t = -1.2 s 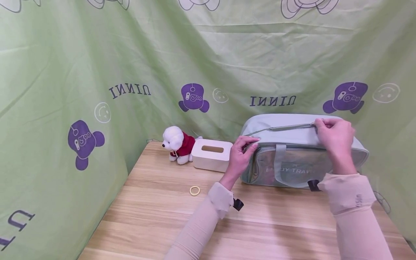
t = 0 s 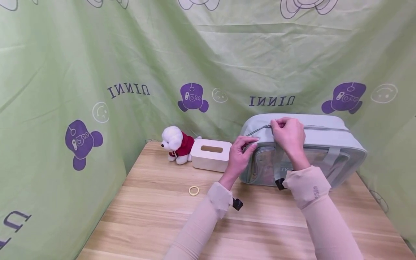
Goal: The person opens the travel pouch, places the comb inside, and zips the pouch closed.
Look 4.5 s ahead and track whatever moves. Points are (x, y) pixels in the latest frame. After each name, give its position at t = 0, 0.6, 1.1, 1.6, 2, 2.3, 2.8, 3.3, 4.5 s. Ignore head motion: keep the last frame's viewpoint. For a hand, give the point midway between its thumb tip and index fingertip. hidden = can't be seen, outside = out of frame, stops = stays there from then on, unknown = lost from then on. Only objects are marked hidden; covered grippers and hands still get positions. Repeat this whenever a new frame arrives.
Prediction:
left hand: (259, 142) (259, 143) (259, 142) (261, 133) (271, 126) (272, 129) (268, 131) (267, 129) (261, 127)
right hand: (274, 122) (273, 126) (286, 134) (293, 140) stops

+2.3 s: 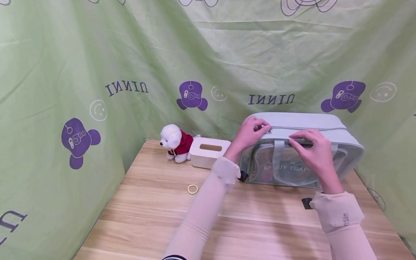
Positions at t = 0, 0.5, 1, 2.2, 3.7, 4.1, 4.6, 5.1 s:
left hand: (271, 128) (268, 130) (266, 128) (260, 126) (240, 128) (237, 132) (235, 136) (236, 139)

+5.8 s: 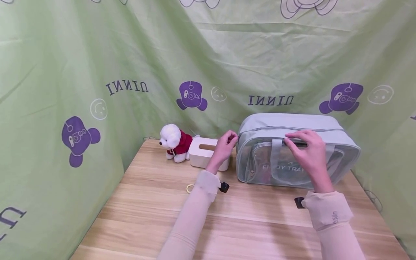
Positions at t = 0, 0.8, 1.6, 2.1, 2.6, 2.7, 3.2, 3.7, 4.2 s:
left hand: (239, 138) (239, 141) (238, 148) stops
right hand: (288, 138) (272, 135) stops

